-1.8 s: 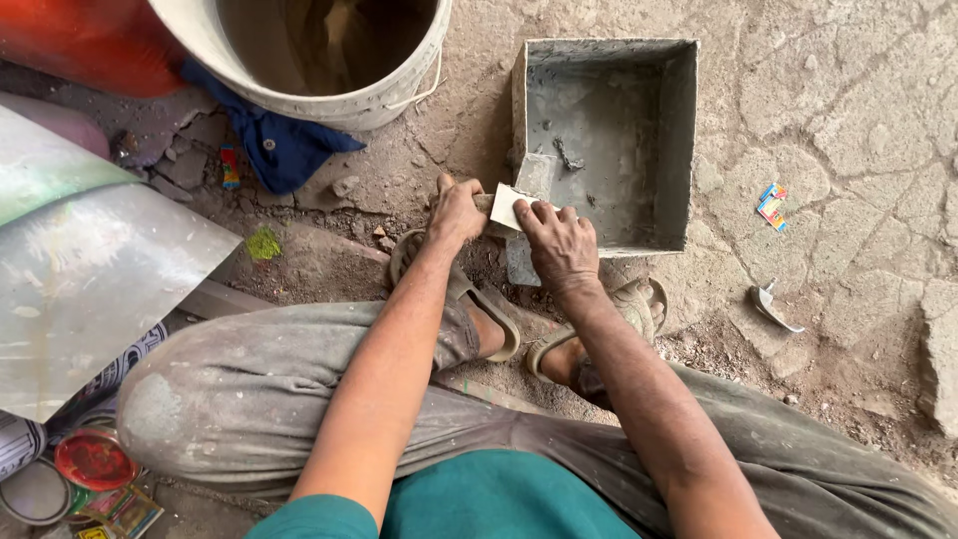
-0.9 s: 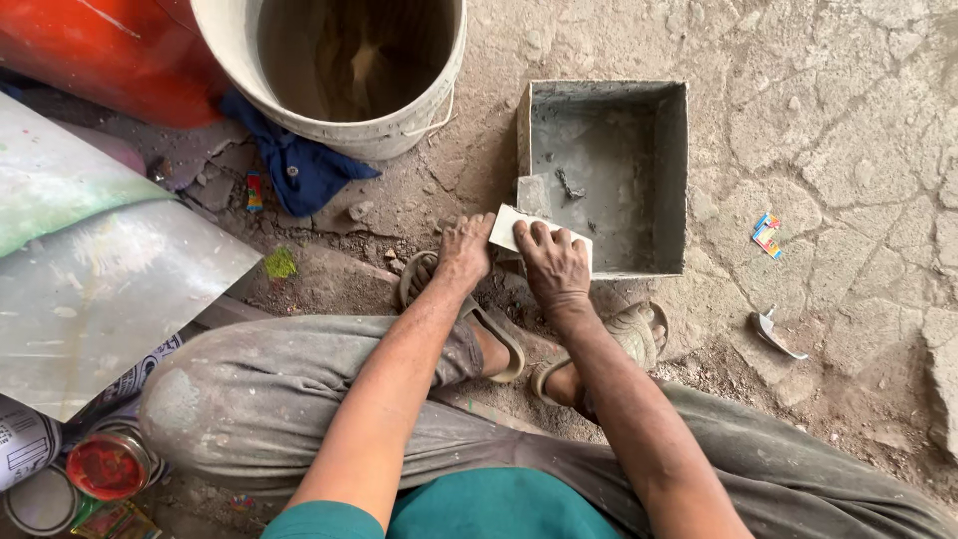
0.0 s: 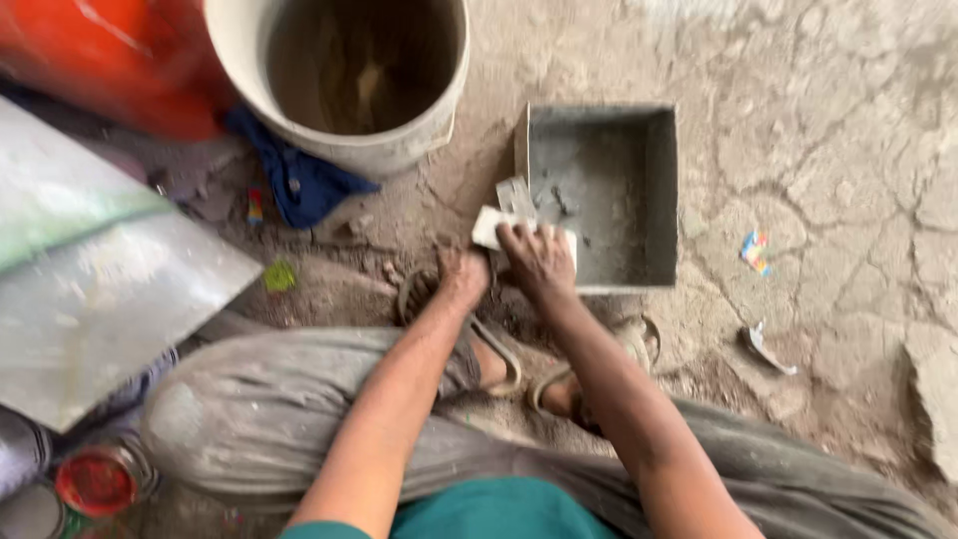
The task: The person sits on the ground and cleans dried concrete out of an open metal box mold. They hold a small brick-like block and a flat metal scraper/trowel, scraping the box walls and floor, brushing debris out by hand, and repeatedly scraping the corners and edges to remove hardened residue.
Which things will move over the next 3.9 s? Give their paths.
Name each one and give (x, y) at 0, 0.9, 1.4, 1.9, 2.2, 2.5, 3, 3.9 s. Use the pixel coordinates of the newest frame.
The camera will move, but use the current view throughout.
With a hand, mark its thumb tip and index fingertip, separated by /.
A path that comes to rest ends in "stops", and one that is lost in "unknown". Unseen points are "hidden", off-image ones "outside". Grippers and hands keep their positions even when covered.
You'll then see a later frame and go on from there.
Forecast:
wide scraper with wooden handle: (515, 202) (534, 244) (531, 308) (538, 258) (586, 213) (603, 271) (623, 311) (599, 284)
flat rectangular metal plate: (516, 234) (515, 267) (526, 236) (738, 226) (667, 270) (674, 226) (760, 282) (652, 294)
left hand: (477, 251)/(473, 250) (484, 278)/(486, 253) (494, 287)/(494, 276) (539, 294)/(517, 270) (600, 261)/(599, 245) (622, 310)/(615, 275) (628, 359)/(627, 324) (605, 333)/(605, 319)
right hand: (504, 272)/(503, 221) (533, 277)/(520, 257) (539, 267)/(528, 246) (744, 220)/(778, 215) (666, 278)/(664, 256) (671, 265)/(672, 242) (750, 299)/(748, 292) (684, 300)/(649, 301)

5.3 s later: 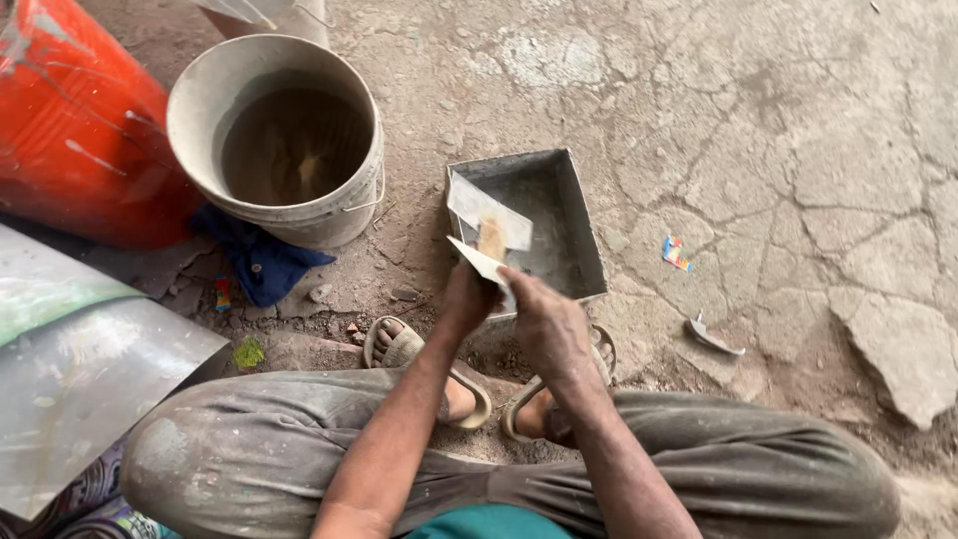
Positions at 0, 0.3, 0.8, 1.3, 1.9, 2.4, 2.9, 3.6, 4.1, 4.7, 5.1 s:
wide scraper with wooden handle: (491, 228) (483, 210) (466, 206) (499, 228) (458, 228) (467, 202) (471, 216) (464, 207) (485, 238) (466, 223) (472, 208)
flat rectangular metal plate: (482, 264) (519, 208) (553, 235) (551, 162) (550, 228) (516, 247) (515, 182) (526, 266) (583, 164) (653, 240) (692, 269)
left hand: (505, 263)/(500, 256) (512, 274)/(509, 258) (493, 248)/(495, 229) (503, 260)/(505, 246) (459, 248)/(477, 247) (455, 233)/(479, 231) (503, 269)/(494, 243) (488, 275)/(486, 230) (488, 272)/(490, 251) (475, 262)/(470, 233) (483, 260)/(482, 227)
right hand: (537, 277)/(523, 263) (523, 243)/(522, 225) (571, 262)/(569, 240) (570, 211)/(563, 196) (554, 268)/(549, 258) (542, 300)/(516, 281) (504, 230)/(497, 212) (544, 300)/(541, 279) (589, 229)/(585, 209) (666, 285)/(675, 273) (708, 282)/(687, 250)

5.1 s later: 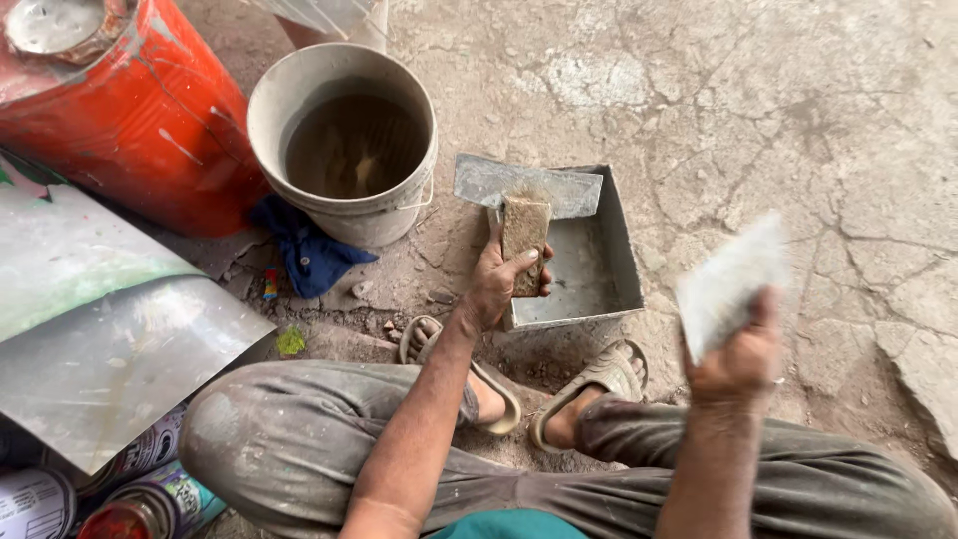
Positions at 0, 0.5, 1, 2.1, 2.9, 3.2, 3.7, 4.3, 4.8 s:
wide scraper with wooden handle: (525, 204) (539, 224) (533, 212) (673, 233) (629, 185) (626, 185) (605, 145) (619, 157) (600, 153)
flat rectangular metal plate: (732, 286) (571, 210) (700, 318) (662, 293) stops
open metal box mold: (569, 249) (569, 249) (569, 249) (563, 214) (557, 191) stops
left hand: (533, 254)/(533, 223) (547, 264)/(547, 253) (539, 240)/(544, 229) (510, 245)/(503, 263) (511, 233)/(505, 243) (513, 190)/(490, 186) (508, 167)/(489, 156) stops
right hand: (760, 283)/(738, 254) (595, 245)/(593, 220) (707, 305)/(751, 301) (682, 260)/(693, 248) (638, 196)/(646, 193) (639, 188)/(650, 183) (615, 147)/(623, 143) (632, 160)/(641, 155) (610, 150)/(617, 143)

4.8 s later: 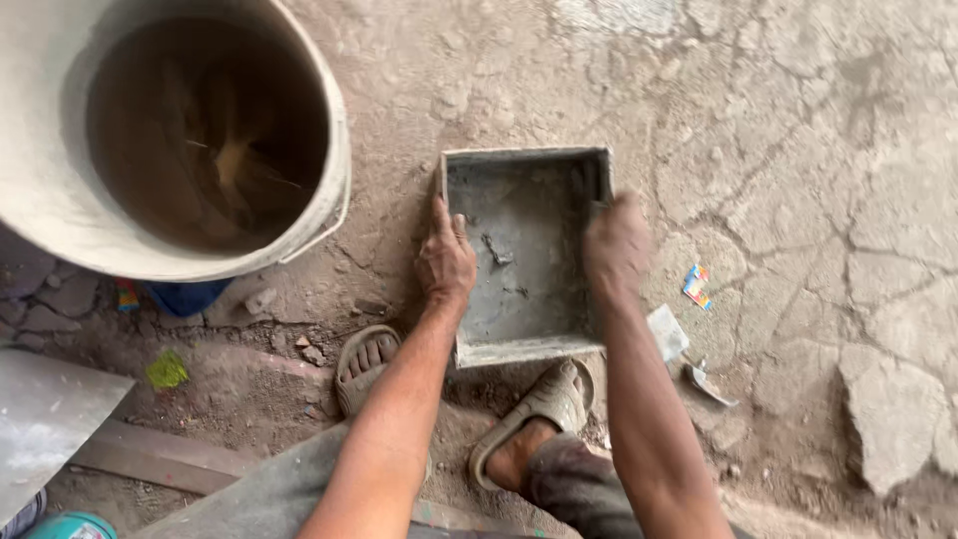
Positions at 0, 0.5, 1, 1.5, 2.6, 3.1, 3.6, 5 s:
wide scraper with wooden handle: (593, 213) (602, 259) (591, 230) (593, 243) (577, 242) (594, 274) (579, 295) (608, 324)
open metal box mold: (527, 255) (513, 277) (506, 274) (510, 280) stops
left hand: (458, 215)/(431, 192) (446, 233)/(420, 210) (442, 233)/(419, 209) (445, 239)/(423, 215) (446, 244)/(427, 222) (444, 247)/(425, 225) (444, 250)/(422, 225) (437, 252)/(420, 227)
right hand: (608, 211)/(619, 203) (616, 254)/(630, 250) (604, 225)/(620, 217) (601, 236)/(618, 228) (598, 231)/(610, 222) (606, 266)/(613, 261) (598, 296)/(605, 294) (630, 359)/(636, 345)

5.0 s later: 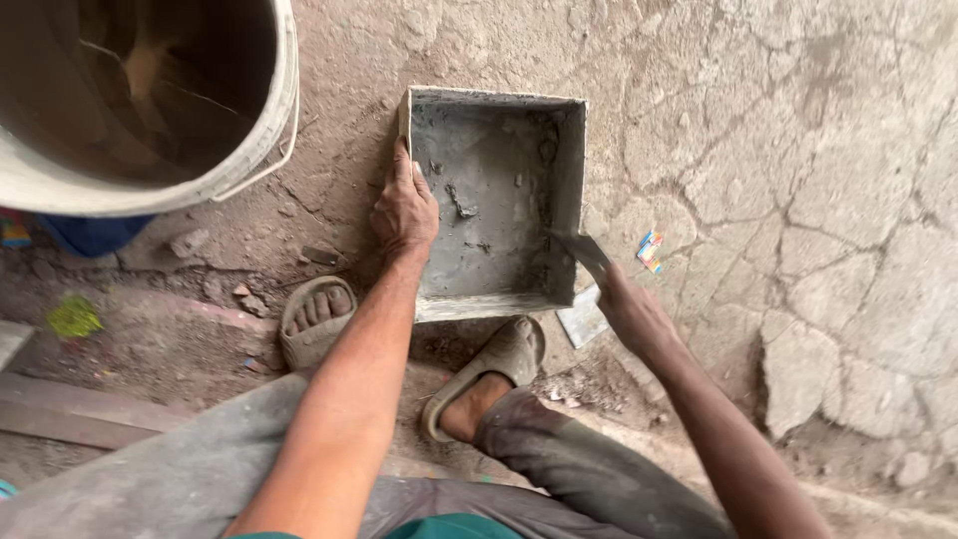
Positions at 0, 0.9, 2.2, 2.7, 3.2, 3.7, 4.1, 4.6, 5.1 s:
wide scraper with wooden handle: (584, 252) (605, 103) (693, 327) (577, 316) (578, 273) (576, 271) (574, 265) (574, 298) (585, 304)
open metal box mold: (494, 202) (486, 211) (472, 261) (471, 289) (480, 257) (476, 260) (483, 253) stops
left hand: (414, 165)/(395, 135) (413, 168)/(393, 136) (423, 322)/(375, 333) (380, 283)/(354, 279) (378, 256)/(369, 259) stops
right hand: (602, 286)/(609, 273) (605, 146)/(603, 145) (703, 394)/(709, 388) (600, 315)/(612, 306) (600, 280)/(614, 273) (597, 268)/(606, 266) (583, 258)/(595, 255) (598, 294)/(608, 290) (604, 302)/(613, 297)

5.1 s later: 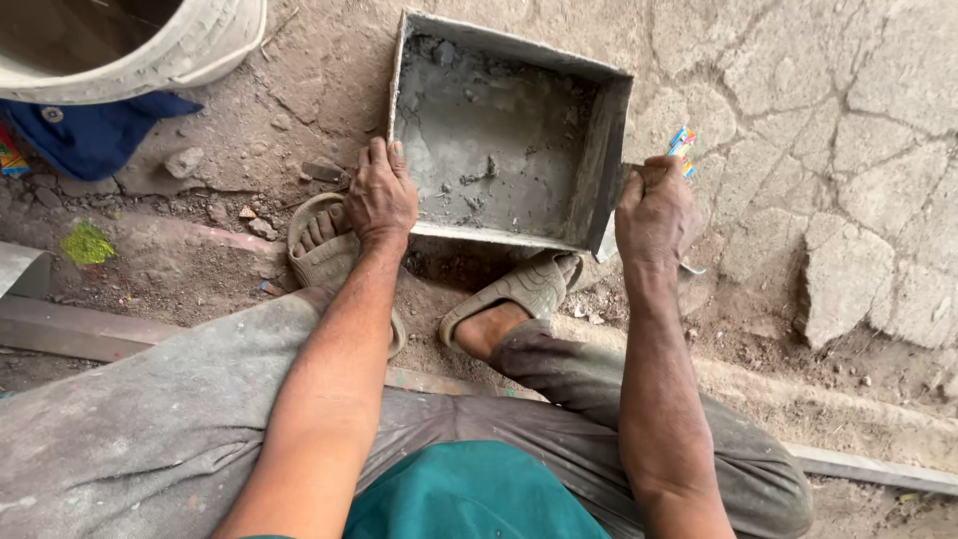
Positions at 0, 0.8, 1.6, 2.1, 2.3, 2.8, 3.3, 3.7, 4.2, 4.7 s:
wide scraper with wooden handle: (615, 180) (651, 153) (617, 209) (617, 162) (605, 191) (630, 154) (691, 82) (653, 210) (593, 187) (582, 157)
open metal box mold: (509, 135) (505, 137) (504, 134) (505, 139) (505, 139) (507, 138) (504, 144) (499, 149) (494, 149) (495, 141)
right hand: (637, 175)/(647, 169) (694, 99)/(707, 80) (624, 167)/(635, 169) (638, 211)/(647, 205) (639, 204)/(639, 209) (632, 201)/(627, 194) (660, 134)/(677, 102) (624, 256)/(644, 241) (624, 188)/(632, 189) (595, 134)/(608, 132)

